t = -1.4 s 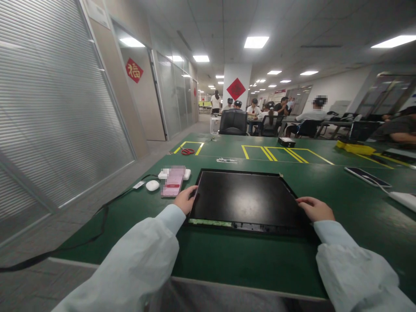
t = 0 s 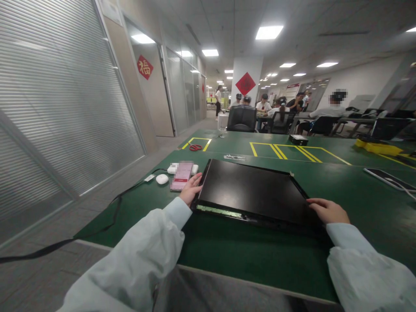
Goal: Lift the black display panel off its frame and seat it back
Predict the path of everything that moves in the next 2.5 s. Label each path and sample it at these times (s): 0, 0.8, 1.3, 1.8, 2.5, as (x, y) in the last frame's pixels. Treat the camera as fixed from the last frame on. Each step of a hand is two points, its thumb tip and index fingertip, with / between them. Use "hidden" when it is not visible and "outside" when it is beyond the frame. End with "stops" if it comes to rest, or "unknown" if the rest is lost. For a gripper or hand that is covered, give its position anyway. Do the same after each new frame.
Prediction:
black display panel: (252, 191) (251, 187) (249, 189) (251, 183) (266, 177)
left hand: (205, 186)/(202, 174) (206, 185)/(207, 180) (208, 187)/(205, 183) (209, 187)/(204, 178) (208, 185)/(203, 175)

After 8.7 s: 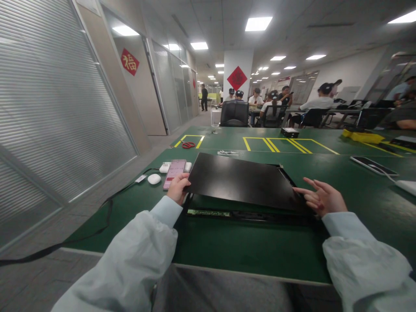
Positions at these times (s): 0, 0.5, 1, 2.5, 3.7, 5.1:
black display panel: (240, 181) (244, 183) (243, 184) (244, 185) (244, 186) (247, 188)
left hand: (190, 183)/(189, 177) (194, 185)/(192, 179) (195, 186)/(191, 178) (201, 184)/(192, 183) (200, 185)/(193, 180) (203, 193)/(196, 188)
right hand: (309, 181)/(303, 179) (309, 184)/(306, 180) (302, 184)/(300, 182) (295, 189)/(293, 187) (296, 191)/(294, 189) (298, 193)/(296, 193)

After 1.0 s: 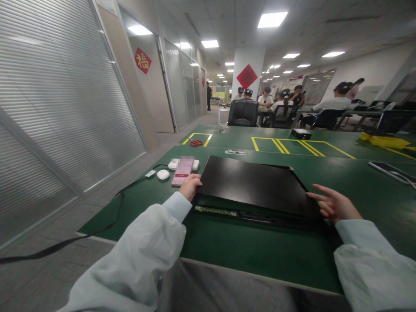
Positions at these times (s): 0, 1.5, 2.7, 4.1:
left hand: (203, 183)/(199, 175) (209, 182)/(200, 180) (208, 183)/(201, 177) (211, 190)/(203, 185)
right hand: (314, 188)/(312, 185) (306, 192)/(303, 190) (307, 195)/(305, 193) (309, 197)/(307, 197)

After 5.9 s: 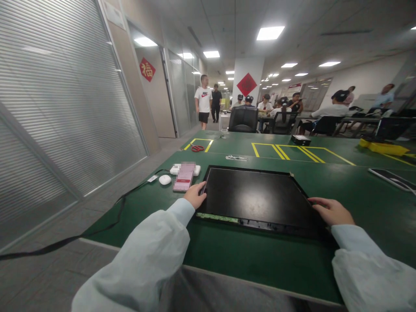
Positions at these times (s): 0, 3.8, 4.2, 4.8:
black display panel: (254, 197) (277, 175) (345, 178) (351, 190)
left hand: (204, 197)/(208, 184) (209, 181)/(209, 177) (212, 191)/(212, 183) (213, 192)/(213, 185)
right hand: (312, 205)/(307, 202) (329, 196)/(336, 191) (340, 197)/(360, 197) (347, 203)/(373, 205)

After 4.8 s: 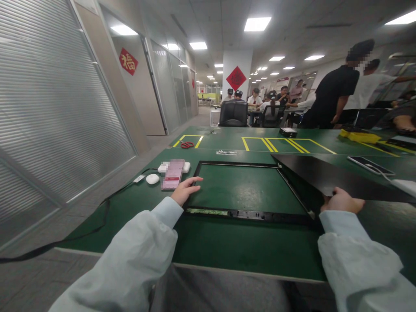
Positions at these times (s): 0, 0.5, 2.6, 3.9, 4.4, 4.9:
black display panel: (332, 177) (326, 176) (258, 178) (235, 180) (241, 184) (242, 186)
left hand: (203, 188)/(202, 181) (202, 188)/(202, 183) (195, 179)/(197, 171) (188, 175)/(192, 165) (195, 181)/(194, 175) (200, 183)/(199, 177)
right hand: (328, 189)/(350, 189) (322, 189)/(341, 192) unknown

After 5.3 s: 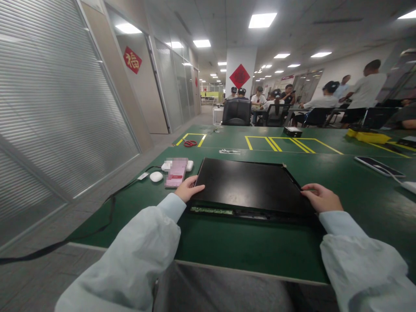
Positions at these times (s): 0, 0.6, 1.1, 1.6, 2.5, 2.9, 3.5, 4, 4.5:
left hand: (207, 187)/(205, 179) (207, 190)/(203, 181) (208, 188)/(206, 181) (208, 191)/(202, 184) (205, 192)/(201, 181) (203, 192)/(202, 181) (202, 192)/(203, 183) (201, 192)/(202, 179) (200, 184)/(198, 170)

